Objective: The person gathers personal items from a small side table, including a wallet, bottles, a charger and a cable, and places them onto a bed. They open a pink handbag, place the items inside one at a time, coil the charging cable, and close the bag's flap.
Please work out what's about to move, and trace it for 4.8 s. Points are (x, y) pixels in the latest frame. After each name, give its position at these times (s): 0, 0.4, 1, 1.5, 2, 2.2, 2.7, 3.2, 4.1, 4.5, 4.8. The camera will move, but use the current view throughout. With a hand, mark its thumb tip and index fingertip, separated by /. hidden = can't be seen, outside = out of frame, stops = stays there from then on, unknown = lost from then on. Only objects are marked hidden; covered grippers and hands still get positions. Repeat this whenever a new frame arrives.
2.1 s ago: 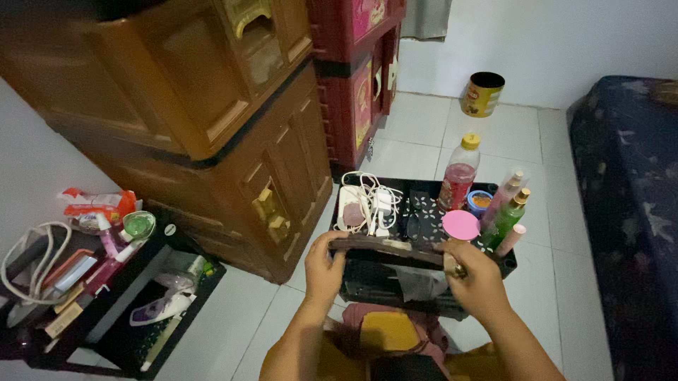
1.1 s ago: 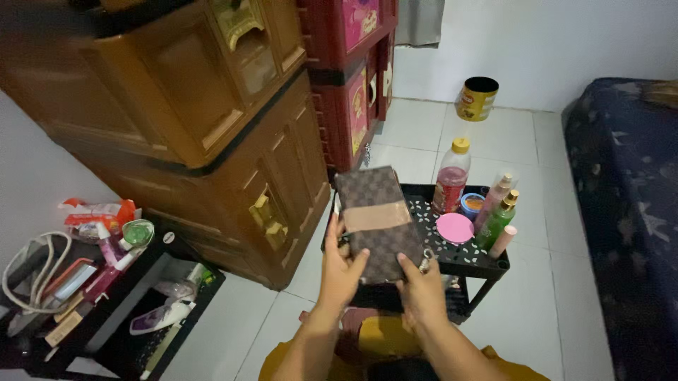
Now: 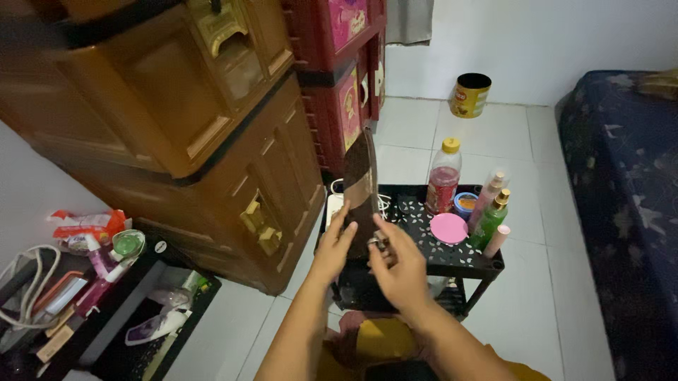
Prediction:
brown checkered wallet: (360, 190) (318, 200) (292, 204) (309, 203) (317, 203) (322, 202) (320, 203) (314, 205) (318, 208) stops
white charger with cable bundle: (337, 205) (337, 205) (346, 206) (355, 206) (357, 208) stops
left hand: (361, 218)/(353, 191) (314, 214)/(331, 219) (283, 216)/(290, 209) (292, 213)/(300, 198) (302, 214)/(315, 197) (310, 210)/(325, 203) (323, 221)/(311, 198) (318, 231)/(292, 209) (319, 225)/(295, 196) (327, 231)/(289, 212) (323, 226)/(283, 212)
right hand: (374, 249)/(378, 217) (327, 265)/(323, 222) (342, 247)/(322, 214) (354, 235)/(346, 214) (361, 230)/(353, 211) (360, 232)/(353, 213) (354, 229)/(348, 213) (345, 235)/(338, 221) (357, 228)/(351, 217) (357, 231)/(352, 219) (360, 238)/(353, 217)

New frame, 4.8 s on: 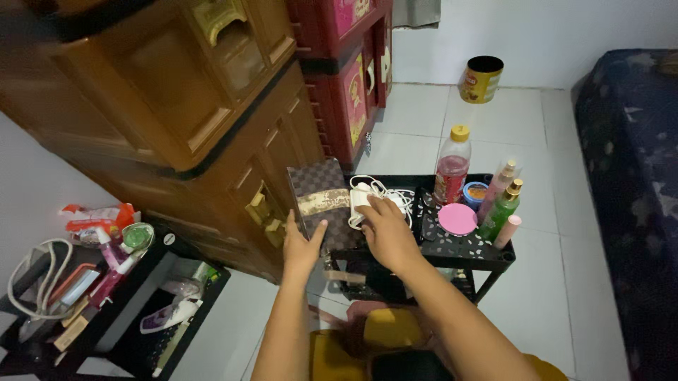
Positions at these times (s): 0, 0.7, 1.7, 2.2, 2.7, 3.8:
pink handbag with yellow lining: (390, 332) (390, 332) (390, 332) (390, 332) (402, 340) (404, 350)
left hand: (329, 218)/(289, 204) (325, 230)/(292, 198) (326, 230)/(289, 210) (319, 236)/(286, 215) (404, 359)/(400, 337) (421, 320)/(416, 314)
right hand: (367, 229)/(359, 209) (366, 223)/(358, 211) (368, 250)/(359, 219) (408, 281)/(398, 273) outside (399, 371)/(391, 345)

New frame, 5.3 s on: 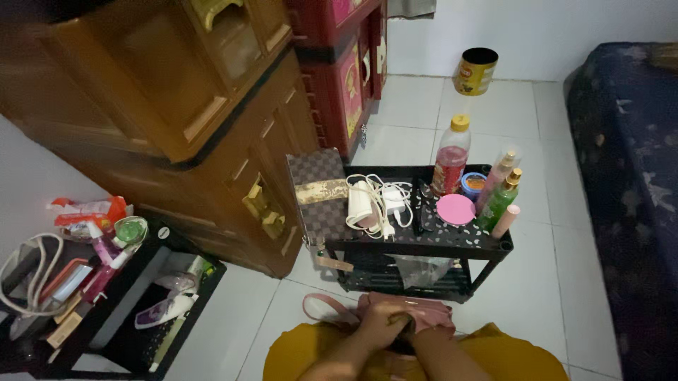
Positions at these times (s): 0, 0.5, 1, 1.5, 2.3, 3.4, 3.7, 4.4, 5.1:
pink handbag with yellow lining: (408, 323) (408, 326) (395, 324) (401, 323) (402, 325) (392, 310) (394, 327) (403, 330) (406, 330)
left hand: (416, 313)/(430, 307) (414, 308)/(424, 302) (394, 281)/(404, 280) (399, 285)/(401, 284) (400, 286)/(401, 283) (373, 257)/(382, 249) (380, 265)/(385, 258) (408, 294)/(414, 285) (431, 312)/(435, 303)
right hand: (362, 312)/(360, 305) (366, 319)/(364, 311) (392, 315)/(385, 305) (478, 242)/(475, 244) (465, 233)/(466, 226) (408, 374)/(386, 360) outside (363, 369)/(366, 372) (370, 321)/(378, 317)

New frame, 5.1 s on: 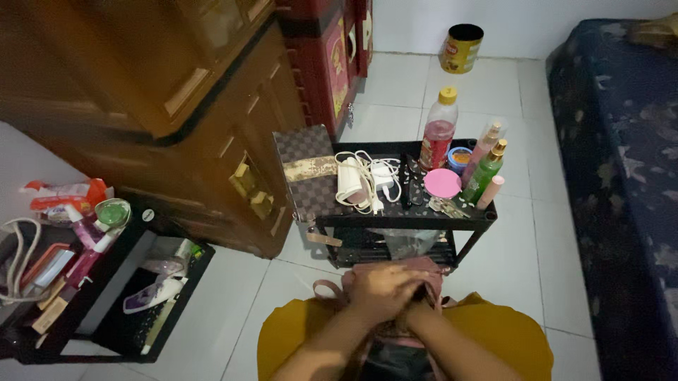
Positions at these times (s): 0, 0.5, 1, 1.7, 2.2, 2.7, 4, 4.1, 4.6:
pink handbag with yellow lining: (396, 302) (393, 305) (407, 295) (402, 299) (403, 294) (402, 290) (405, 288) (405, 288) (411, 294)
left hand: (420, 284)/(424, 275) (439, 313)/(443, 305) (405, 260)/(406, 253) (395, 280)/(384, 255) (387, 278)/(390, 260) (368, 270)/(386, 237) (369, 277)/(388, 245) (370, 278)/(391, 243) (385, 296)/(397, 260)
right hand: (361, 296)/(369, 292) (354, 296)/(361, 290) (378, 309)/(382, 303) (407, 318)/(414, 302) (420, 305)/(421, 245) (433, 282)/(424, 245) (432, 278)/(424, 262) (432, 282)/(423, 263) (483, 212)/(507, 199)

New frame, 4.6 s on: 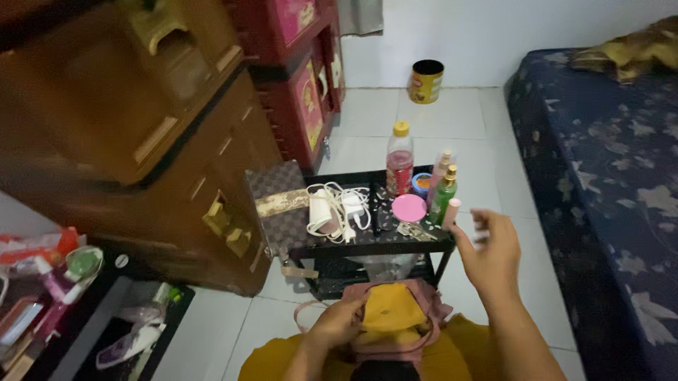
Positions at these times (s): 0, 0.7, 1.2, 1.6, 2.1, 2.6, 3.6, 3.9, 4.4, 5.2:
pink handbag with yellow lining: (394, 320) (414, 308) stops
small pale pink tube: (450, 214) (522, 253) outside outside outside stops
green spray bottle: (443, 197) (437, 198) (404, 201) (558, 308) outside outside outside stops
pink spray bottle: (439, 175) (439, 175) (439, 175) (439, 175) (439, 175) (439, 175) (433, 178) (501, 187) outside outside
red-label drink bottle with yellow cap: (399, 160) (399, 160) (399, 160) (399, 160) (399, 160) (399, 160) (390, 159) (370, 154) (520, 308) outside
left hand: (370, 325)/(380, 286) (437, 216)/(416, 190) (412, 206)/(394, 201) (552, 309)/(541, 293) outside/(647, 374) (556, 325)/(577, 305) (402, 168)/(372, 141) (387, 164)/(365, 145) (502, 326)/(499, 278) outside
right hand: (454, 231)/(475, 217) (534, 247)/(519, 240) outside outside outside outside (410, 187)/(424, 174) (466, 197)/(484, 177) outside outside

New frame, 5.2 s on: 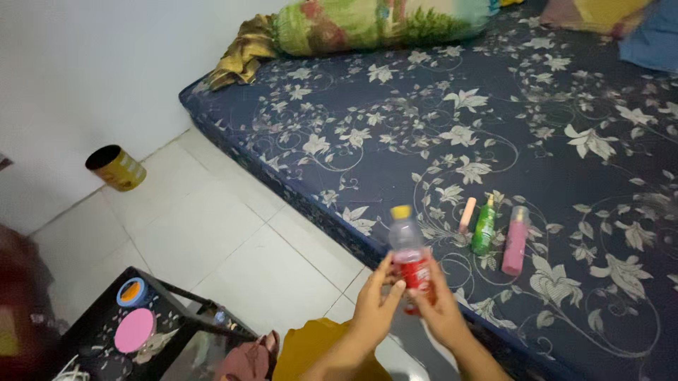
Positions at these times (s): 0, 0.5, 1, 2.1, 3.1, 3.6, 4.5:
bunch of keys: (156, 345) (156, 345) hidden (166, 331) (340, 267) (385, 252) (461, 225)
red-label drink bottle with yellow cap: (411, 260) (564, 244) hidden hidden hidden (545, 248) (545, 248)
round pink compact: (135, 330) (135, 330) (135, 330) (106, 327) (325, 243) (440, 206) (443, 210)
small blue jar with orange label: (131, 292) (131, 292) (131, 292) (131, 292) (147, 285) (128, 285) (443, 249)
left hand: (400, 285)/(389, 255) (351, 296)/(350, 268) (198, 299)/(177, 286) (140, 303)/(106, 312) (159, 288)/(142, 275) (153, 279)/(112, 276) (371, 310)/(359, 271)
right hand: (411, 288)/(429, 246) (549, 247)/(574, 238) (423, 218)/(426, 205) (175, 326)/(172, 323) (328, 237)/(327, 228) (439, 198)/(453, 181) (433, 247)/(443, 230)

